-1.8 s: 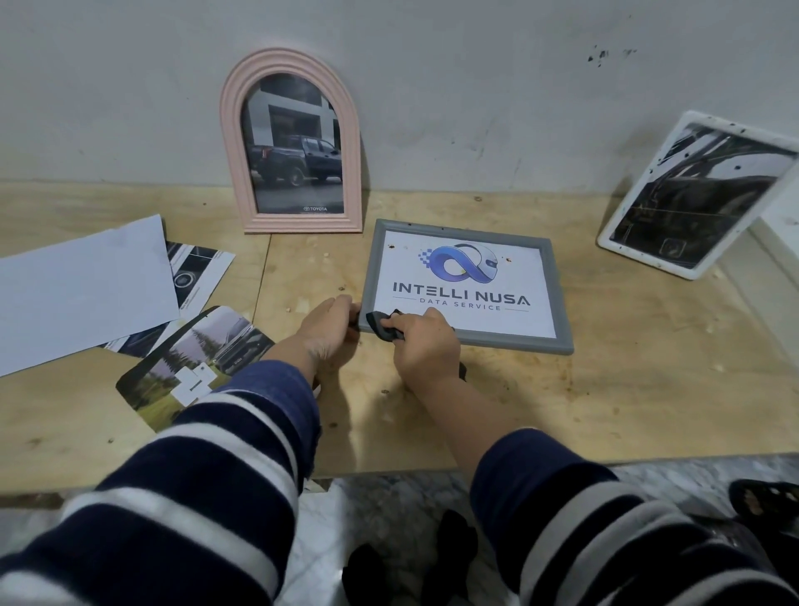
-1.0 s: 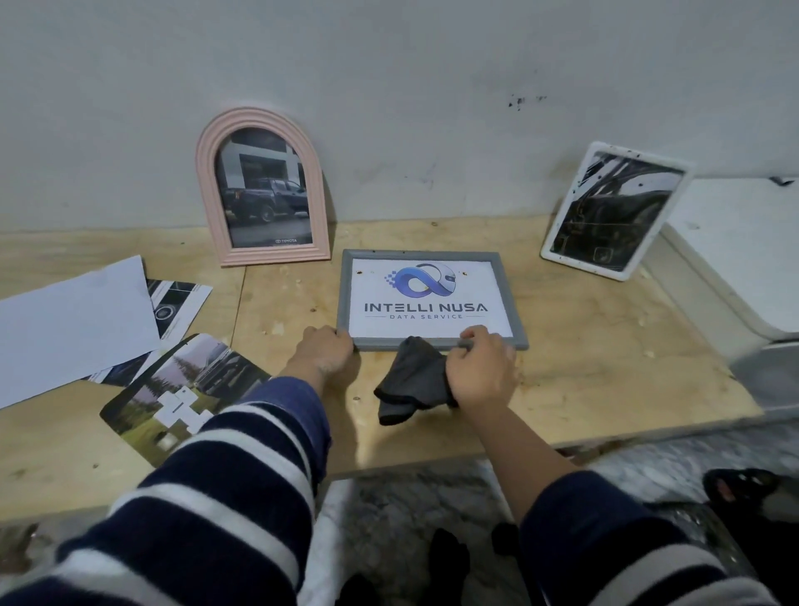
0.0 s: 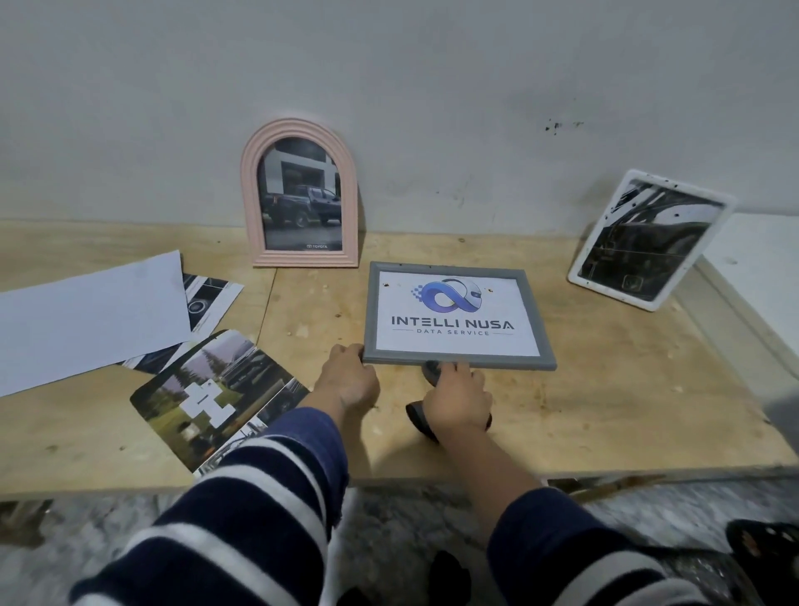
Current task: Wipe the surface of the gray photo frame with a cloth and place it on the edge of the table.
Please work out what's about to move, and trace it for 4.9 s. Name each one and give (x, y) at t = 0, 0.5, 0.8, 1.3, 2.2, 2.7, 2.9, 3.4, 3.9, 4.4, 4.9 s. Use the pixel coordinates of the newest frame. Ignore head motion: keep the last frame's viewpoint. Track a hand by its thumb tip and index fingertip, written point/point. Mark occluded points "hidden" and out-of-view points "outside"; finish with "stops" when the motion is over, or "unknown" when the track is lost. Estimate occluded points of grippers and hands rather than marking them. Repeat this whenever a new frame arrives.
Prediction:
dark cloth: (424, 414) (404, 313) (376, 291) (379, 324) (428, 343) (405, 302) (395, 307) (410, 345) (440, 364) (426, 299) (433, 328)
left hand: (367, 369)/(363, 346) (397, 363)/(370, 327) (392, 355)/(370, 336) (394, 359)/(349, 315) (390, 362)/(351, 317) (409, 364)/(380, 294) (406, 364)/(379, 295) (406, 365)/(379, 298) stops
right hand: (440, 389)/(443, 371) (410, 280)/(390, 273) (386, 266)/(371, 261) (380, 307)/(367, 300) (433, 319)/(400, 317) (419, 273)/(399, 265) (407, 287)/(394, 283) (410, 322)/(389, 317) (437, 342)/(414, 347) (425, 299)/(420, 276) (442, 328)/(419, 309)

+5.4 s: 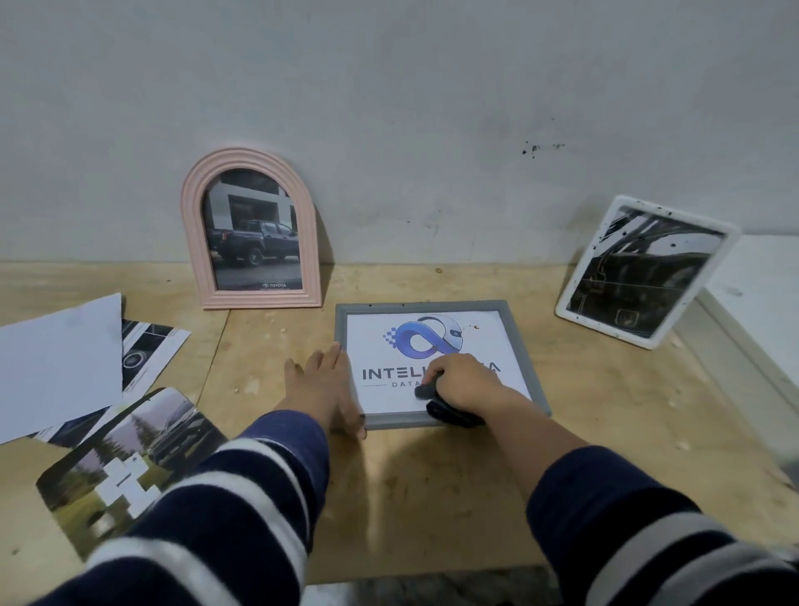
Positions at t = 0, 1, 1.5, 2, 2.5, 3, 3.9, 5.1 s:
dark cloth: (447, 404) (446, 395) (478, 356) (518, 345) (533, 373) (486, 390) (384, 290) (442, 300)
left hand: (362, 432)/(340, 345) (424, 422)/(342, 352) (422, 422)/(342, 352) (422, 421)/(342, 351) (424, 419)/(345, 351) (423, 421)/(345, 351) (347, 318)/(341, 324) (343, 323)/(327, 309)
right hand: (441, 382)/(422, 388) (455, 378)/(425, 372) (488, 334)/(460, 336) (468, 337)/(458, 306) (487, 364)/(458, 341) (504, 384)/(476, 382) (402, 281)/(377, 291) (393, 307)/(381, 312)

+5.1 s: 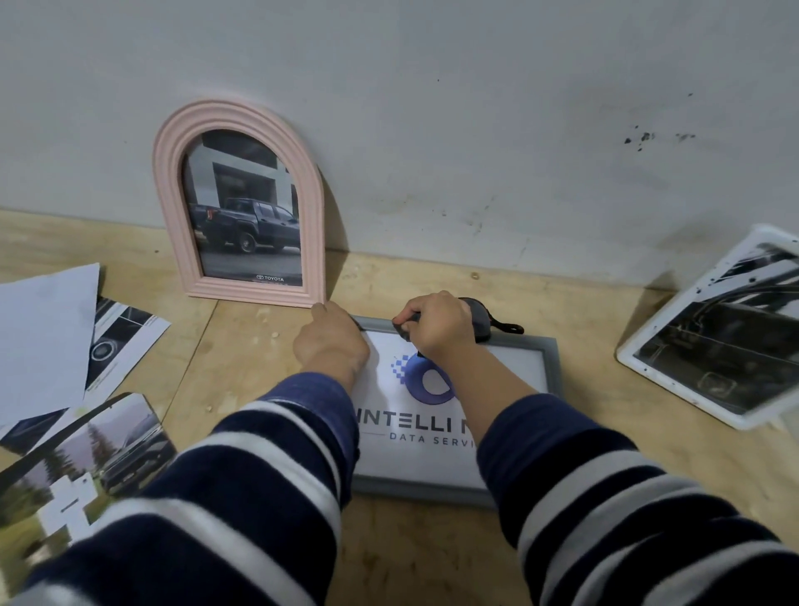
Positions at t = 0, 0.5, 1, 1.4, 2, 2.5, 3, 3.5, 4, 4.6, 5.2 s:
gray photo frame: (439, 405) (442, 407) (439, 408) (437, 407) (436, 407) (441, 404) (456, 365) (482, 278) (478, 248) (479, 244) (484, 244)
dark cloth: (473, 320) (539, 325) (521, 365) (535, 369) (561, 422) (555, 453) (578, 469) stops
left hand: (345, 336)/(330, 313) (345, 337)/(327, 310) (344, 338)/(324, 309) (347, 337)/(327, 308) (347, 336)/(323, 312) (344, 317)/(330, 311) (332, 263)/(341, 259) (354, 205)/(366, 193) (363, 156)/(360, 157) (379, 170)/(335, 169) (605, 275)/(579, 288)
right hand: (410, 323)/(394, 328) (474, 327)/(461, 332) (529, 333)/(507, 338) (564, 345)/(540, 340) (600, 393)/(586, 390) (594, 428)/(567, 398) (622, 388)/(599, 372) (632, 304)/(626, 270) (612, 271)/(600, 235) (600, 296)/(619, 255) (780, 431)/(780, 395)

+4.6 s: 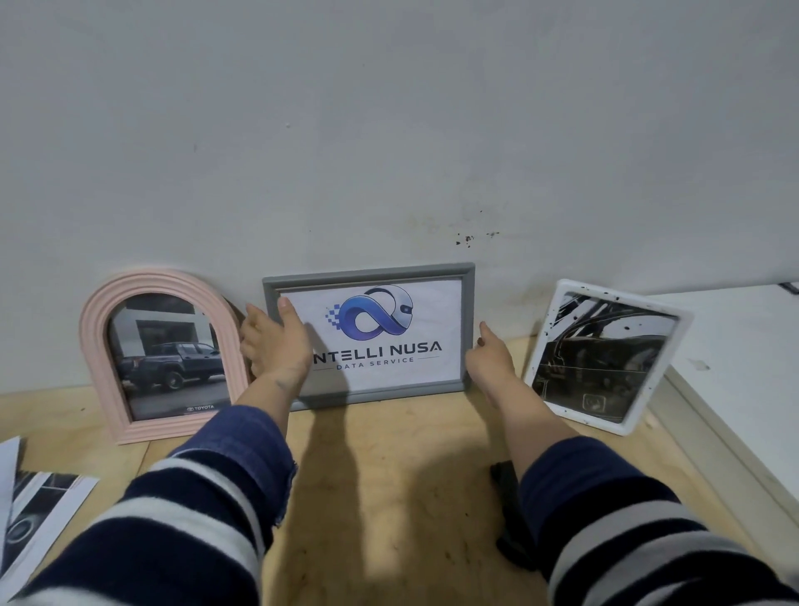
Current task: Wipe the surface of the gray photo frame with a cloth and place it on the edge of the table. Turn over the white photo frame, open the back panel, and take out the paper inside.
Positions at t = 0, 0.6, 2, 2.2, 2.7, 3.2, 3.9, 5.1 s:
white photo frame: (604, 357) (599, 358) (452, 436) (415, 443) (371, 481) (359, 495) (330, 486) (325, 561)
left hand: (277, 299)/(244, 304) (468, 339)/(462, 352) (322, 418)/(408, 445) (263, 439)/(362, 461) (274, 434)/(309, 494) (282, 444)/(313, 492) (237, 456)/(265, 516) outside/(252, 565)
right hand: (479, 354)/(486, 319) (635, 427)/(629, 398) (486, 360)/(456, 347) (445, 360)/(416, 348) (392, 376)/(363, 366) (344, 402)/(330, 410) (346, 449)/(325, 435) outside

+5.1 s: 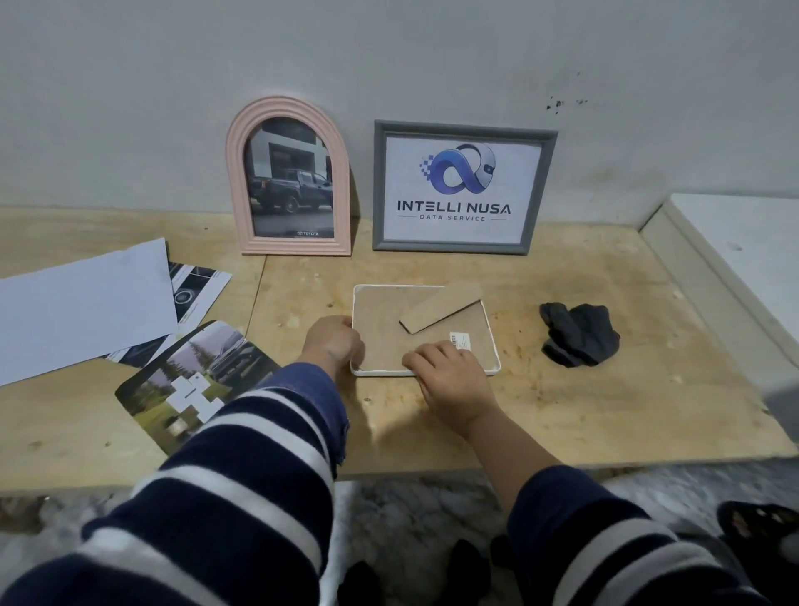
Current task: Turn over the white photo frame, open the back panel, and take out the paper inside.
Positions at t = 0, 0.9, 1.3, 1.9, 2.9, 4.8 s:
white photo frame: (423, 330) (414, 337) (413, 339) (408, 341) (414, 342) (420, 347)
brown back panel with stand: (423, 327) (404, 337) (403, 337) (399, 336) (414, 332) hidden
left hand: (347, 361)/(362, 335) (354, 300)/(353, 303) (350, 305)/(357, 308) (364, 302)/(357, 314) (361, 311)/(356, 318) unknown
right hand: (422, 383)/(410, 368) (376, 288)/(353, 281) (373, 289)/(357, 292) (370, 284)/(357, 290) (413, 293)/(398, 292) (499, 321)/(487, 306)

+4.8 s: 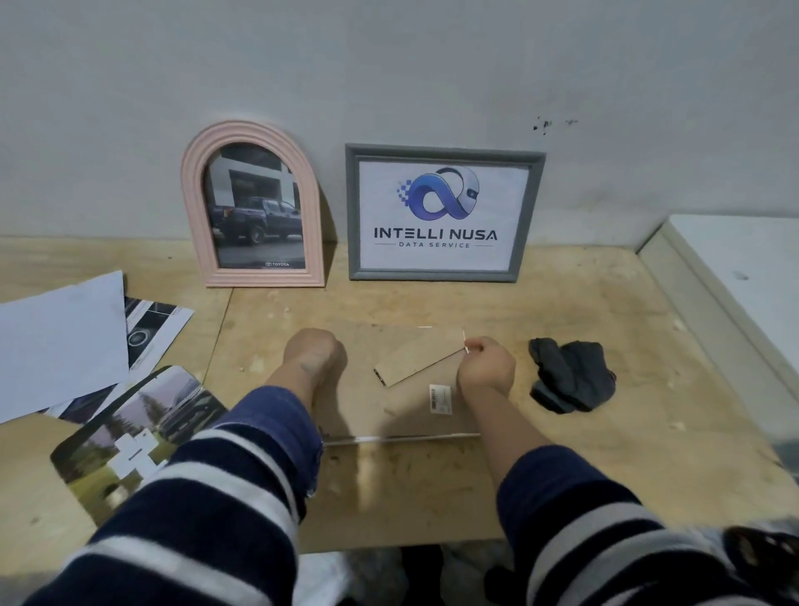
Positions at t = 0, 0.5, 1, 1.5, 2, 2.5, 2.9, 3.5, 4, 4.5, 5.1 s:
white photo frame: (397, 391) (398, 390) (401, 425) (403, 388) (403, 388) (403, 388) (403, 388) (402, 385) stops
brown back panel with stand: hidden hidden (377, 371) (391, 340) (578, 339) (623, 342) (623, 339) (626, 350) stops
right hand: (483, 361)/(471, 343) (483, 360)/(469, 341) (482, 362)/(469, 342) (479, 324)/(459, 338) (663, 377)/(641, 367) (684, 388)/(687, 382) (666, 380)/(681, 391) (438, 386)/(461, 363) (419, 394)/(443, 376) (426, 370)/(464, 343) (450, 339)/(446, 332)

